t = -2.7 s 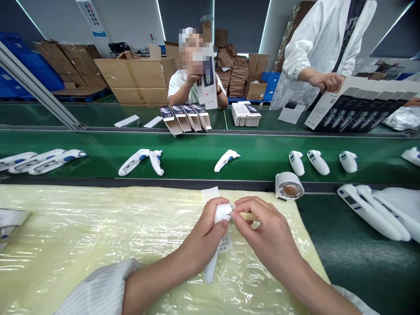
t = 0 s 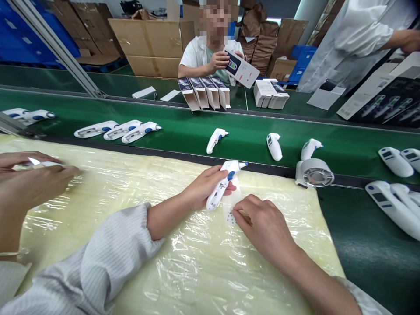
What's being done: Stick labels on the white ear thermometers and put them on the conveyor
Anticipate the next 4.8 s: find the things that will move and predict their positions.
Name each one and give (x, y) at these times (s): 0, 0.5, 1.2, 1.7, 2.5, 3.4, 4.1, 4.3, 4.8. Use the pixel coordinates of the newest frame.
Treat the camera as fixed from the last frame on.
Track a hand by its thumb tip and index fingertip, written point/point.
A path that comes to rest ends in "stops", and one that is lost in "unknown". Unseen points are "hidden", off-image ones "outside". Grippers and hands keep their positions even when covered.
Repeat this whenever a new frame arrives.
wooden-handled pick tool: (241, 213) (241, 212) (271, 196) (265, 193) (265, 193) (296, 188) (287, 195) (287, 193) (271, 214)
white ear thermometer: (222, 184) (221, 183) (226, 195) (238, 206) (242, 208) (237, 203) (279, 138) stops
white ear thermometer: (141, 132) (141, 132) (141, 132) (141, 132) (141, 132) (141, 132) (228, 140) (234, 144) (224, 201)
left hand: (228, 170)/(232, 173) (229, 171)/(232, 172) (232, 189)/(233, 165) (240, 195)/(243, 179) (243, 187)/(243, 180) (239, 183)/(241, 179) (253, 132)/(249, 125) (246, 140)/(247, 132) (240, 194)/(235, 179)
right hand: (239, 208)/(235, 216) (239, 207)/(236, 215) (253, 190)/(252, 195) (251, 187)/(248, 190) (250, 186)/(248, 191) (282, 183)/(277, 186) (277, 186)/(272, 195) (272, 188)/(269, 194) (244, 230)/(238, 238)

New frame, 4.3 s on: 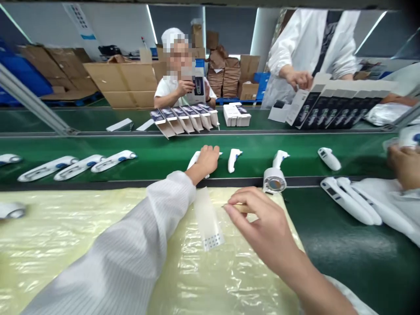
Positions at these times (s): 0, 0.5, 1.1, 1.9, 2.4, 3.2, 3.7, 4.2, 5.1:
wooden-handled pick tool: (241, 208) (237, 230) (233, 251) (240, 227) (233, 226) (230, 225) (245, 215) (248, 208) (233, 254)
white ear thermometer: (209, 164) (196, 226) (197, 232) (194, 245) (198, 248) (195, 249) (216, 170) (233, 163) (233, 163)
white ear thermometer: (77, 167) (77, 167) (77, 167) (77, 167) (77, 167) (77, 167) (77, 167) (178, 161) (199, 233)
left hand: (218, 160)/(218, 152) (210, 216)/(207, 200) (216, 224)/(209, 196) (209, 229)/(213, 211) (214, 234)/(216, 218) (214, 223)/(215, 217) (225, 157)/(226, 153) (201, 154)/(198, 143) (219, 220)/(219, 200)
right hand: (229, 206)/(227, 212) (219, 253)/(215, 263) (228, 244)/(225, 253) (223, 226)/(224, 229) (220, 224)/(218, 227) (218, 223)/(215, 226) (235, 211)/(235, 217) (236, 207)/(234, 213) (228, 247)/(225, 254)

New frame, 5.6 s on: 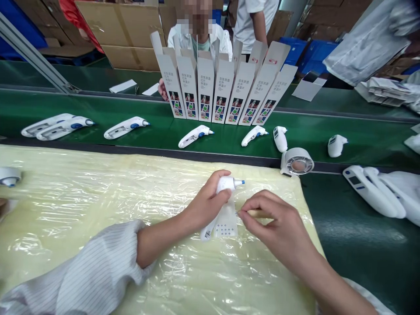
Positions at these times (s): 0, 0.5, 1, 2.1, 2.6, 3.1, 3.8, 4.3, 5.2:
wooden-handled pick tool: (256, 214) (250, 191) (250, 191) (257, 191) (256, 199) (265, 217) (242, 231) stops
white ear thermometer: (218, 205) (221, 206) (223, 207) (209, 126) (318, 132) stops
white ear thermometer: (46, 125) (46, 125) (46, 125) (46, 125) (46, 125) (150, 174) (219, 206) stops
left hand: (230, 190)/(231, 175) (231, 190)/(231, 177) (230, 190)/(231, 178) (224, 118)/(219, 115) (155, 123)/(150, 113) unknown
right hand: (242, 211)/(240, 215) (238, 188)/(236, 190) (238, 187)/(236, 190) (246, 190)/(245, 192) (245, 198)/(244, 198) (251, 214)/(247, 218) (239, 223)/(234, 229) stops

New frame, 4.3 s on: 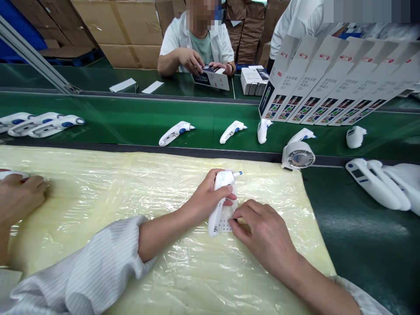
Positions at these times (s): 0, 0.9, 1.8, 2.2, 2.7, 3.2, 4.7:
wooden-handled pick tool: (241, 223) (243, 222) (252, 189) (252, 190) (251, 190) (249, 191) (253, 216)
white ear thermometer: (220, 201) (218, 202) (218, 209) (221, 209) (223, 209) (222, 209) (233, 127)
white ear thermometer: (58, 126) (58, 126) (58, 126) (58, 126) (58, 126) (58, 126) (174, 126)
left hand: (233, 185)/(229, 176) (234, 186)/(230, 177) (233, 193)/(230, 179) (234, 191)/(231, 180) (230, 191)/(230, 180) (230, 185)/(231, 181) (182, 128)/(179, 119)
right hand: (236, 218)/(235, 222) (238, 218)/(234, 222) (239, 184)/(238, 188) (238, 185)/(237, 190) (238, 185)/(236, 190) (238, 185)/(235, 190) (246, 211)/(240, 215)

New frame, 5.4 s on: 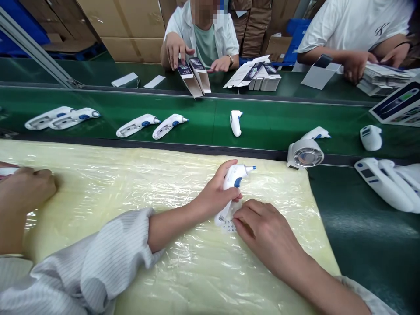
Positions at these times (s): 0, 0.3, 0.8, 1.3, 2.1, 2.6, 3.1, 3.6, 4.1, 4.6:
wooden-handled pick tool: (244, 225) (241, 224) (269, 195) (267, 191) (263, 191) (275, 189) (274, 193) (246, 221) (238, 226) (235, 227)
white ear thermometer: (230, 191) (229, 192) (230, 199) (237, 198) (239, 198) (231, 184) (185, 118) (269, 119) stops
white ear thermometer: (137, 125) (137, 125) (137, 125) (137, 125) (137, 125) (137, 125) (137, 125) (227, 141) (224, 190) (224, 192)
left hand: (241, 191)/(236, 162) (242, 193)/(238, 165) (235, 188)/(239, 171) (239, 190)/(242, 176) (240, 185)/(242, 177) (232, 175)/(237, 172) (202, 108)/(197, 104) (234, 140)/(229, 122) (239, 181)/(234, 163) (241, 182)/(235, 164)
right hand: (240, 217)/(235, 222) (237, 219)/(235, 223) (255, 191)/(251, 195) (253, 186)/(247, 190) (252, 186)/(247, 190) (267, 187)/(260, 191) (262, 187)/(258, 192) (238, 216)/(233, 223) (235, 221)/(232, 228) (232, 222)/(230, 229)

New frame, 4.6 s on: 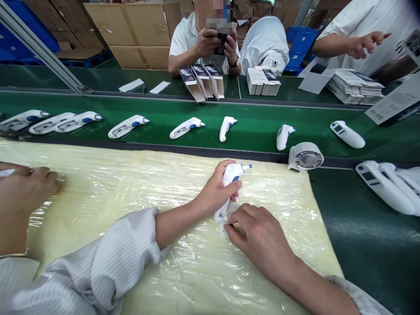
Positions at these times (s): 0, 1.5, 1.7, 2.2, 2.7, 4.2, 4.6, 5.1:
wooden-handled pick tool: (238, 227) (265, 190) (265, 189) (263, 190) (261, 190) (266, 194) (274, 198) (267, 220)
white ear thermometer: (228, 190) (234, 203) (235, 203) (235, 203) (232, 203) (252, 121) stops
white ear thermometer: (51, 123) (51, 123) (51, 123) (51, 123) (51, 123) (168, 122) (174, 125) (190, 127)
left hand: (243, 182)/(237, 165) (241, 187)/(239, 176) (241, 186)/(240, 177) (241, 183)/(240, 178) (239, 183)/(240, 178) (183, 115)/(180, 110) (186, 121)/(183, 116) (239, 232)/(244, 207)
right hand: (234, 222)/(233, 229) (249, 184)/(249, 188) (249, 184)/(248, 188) (249, 184)/(247, 190) (247, 184)/(245, 188) (255, 194)/(252, 196) (262, 198)/(260, 199) (258, 214)/(254, 218)

